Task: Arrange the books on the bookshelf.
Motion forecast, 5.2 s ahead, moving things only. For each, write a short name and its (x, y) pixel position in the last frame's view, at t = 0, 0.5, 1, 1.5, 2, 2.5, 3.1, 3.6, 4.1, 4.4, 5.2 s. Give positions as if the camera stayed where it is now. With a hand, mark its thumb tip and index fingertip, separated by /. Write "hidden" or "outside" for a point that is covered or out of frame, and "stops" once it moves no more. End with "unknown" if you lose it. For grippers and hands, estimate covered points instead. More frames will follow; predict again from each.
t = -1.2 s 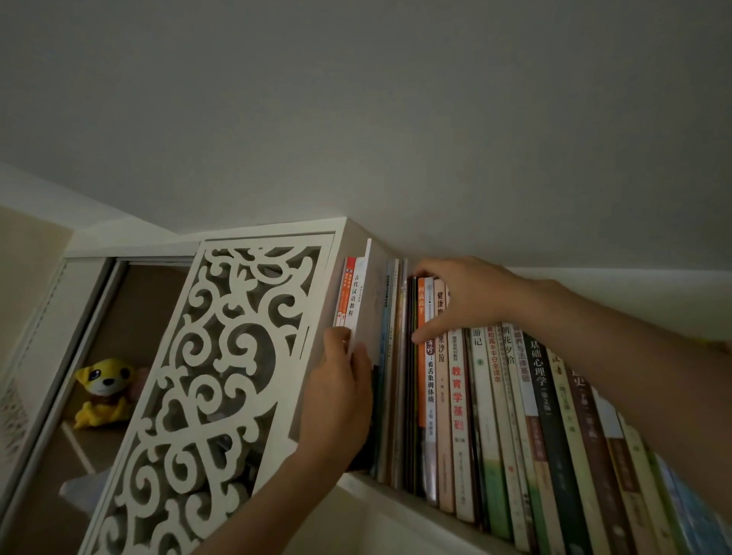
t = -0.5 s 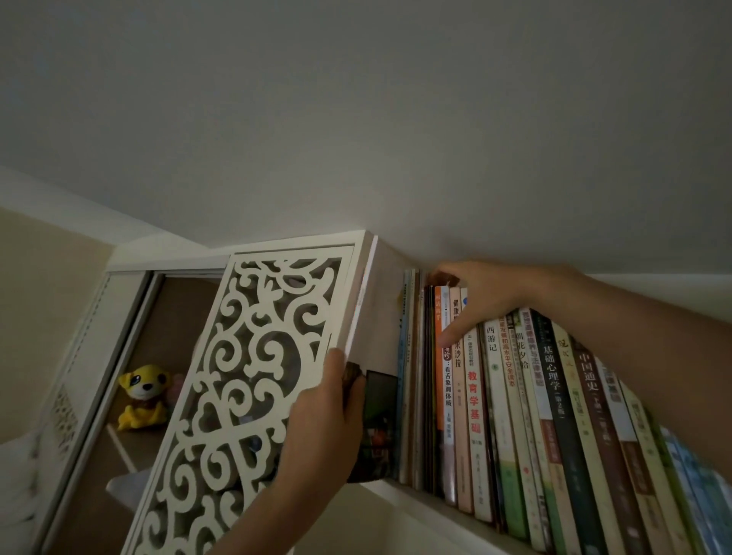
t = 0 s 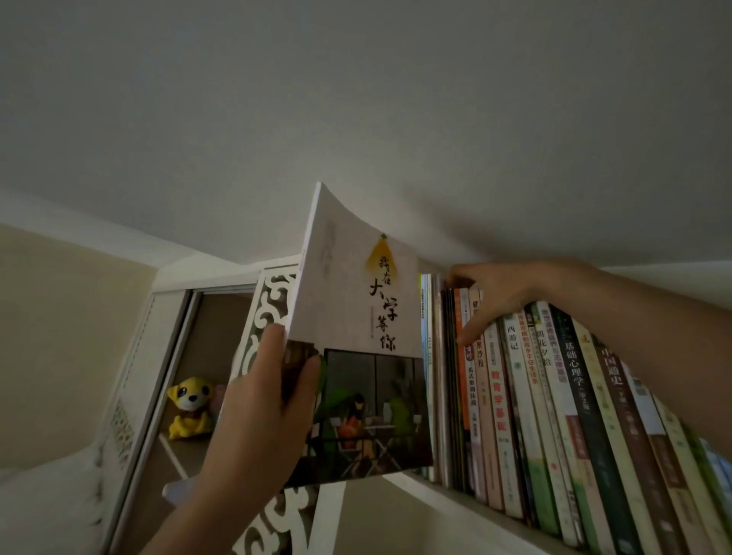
thin white book with illustrated cover: (360, 347) (393, 349) (422, 340) (436, 370) stops
left hand: (319, 356)/(311, 347) (358, 344)/(352, 336) (400, 332)/(395, 317) (444, 381)/(429, 354) (455, 405)/(422, 351) (443, 421)/(413, 359) (408, 435)/(391, 374) (471, 427)/(437, 355) (502, 470)/(437, 359) (536, 471)/(479, 359) (546, 476)/(512, 359)
right hand: (465, 345)/(447, 299) (467, 346)/(452, 294) (465, 344)/(466, 309) (444, 326)/(463, 312) (425, 325)/(434, 275) (424, 314)/(435, 298) (417, 321)/(430, 303) (454, 331)/(467, 301) (462, 350)/(475, 317) (527, 366)/(528, 328) (600, 398)/(561, 313)

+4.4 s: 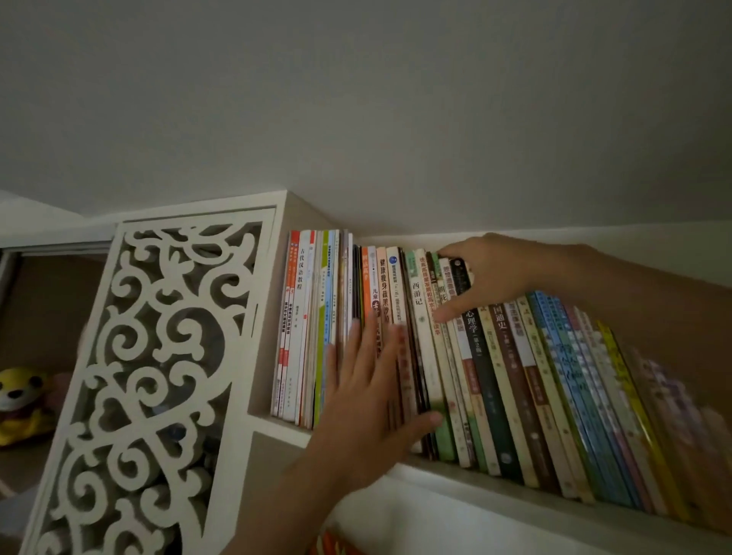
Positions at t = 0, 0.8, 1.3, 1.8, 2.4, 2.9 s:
left hand: (444, 411)/(395, 315) (448, 413)/(422, 313) (501, 440)/(432, 320) (540, 445)/(464, 329) (531, 452)/(449, 335) (628, 457)/(562, 337)
right hand: (436, 319)/(433, 285) (494, 341)/(462, 270) (517, 363)/(470, 279) (551, 416)/(515, 247) (535, 410)/(502, 250) (637, 421)/(627, 267)

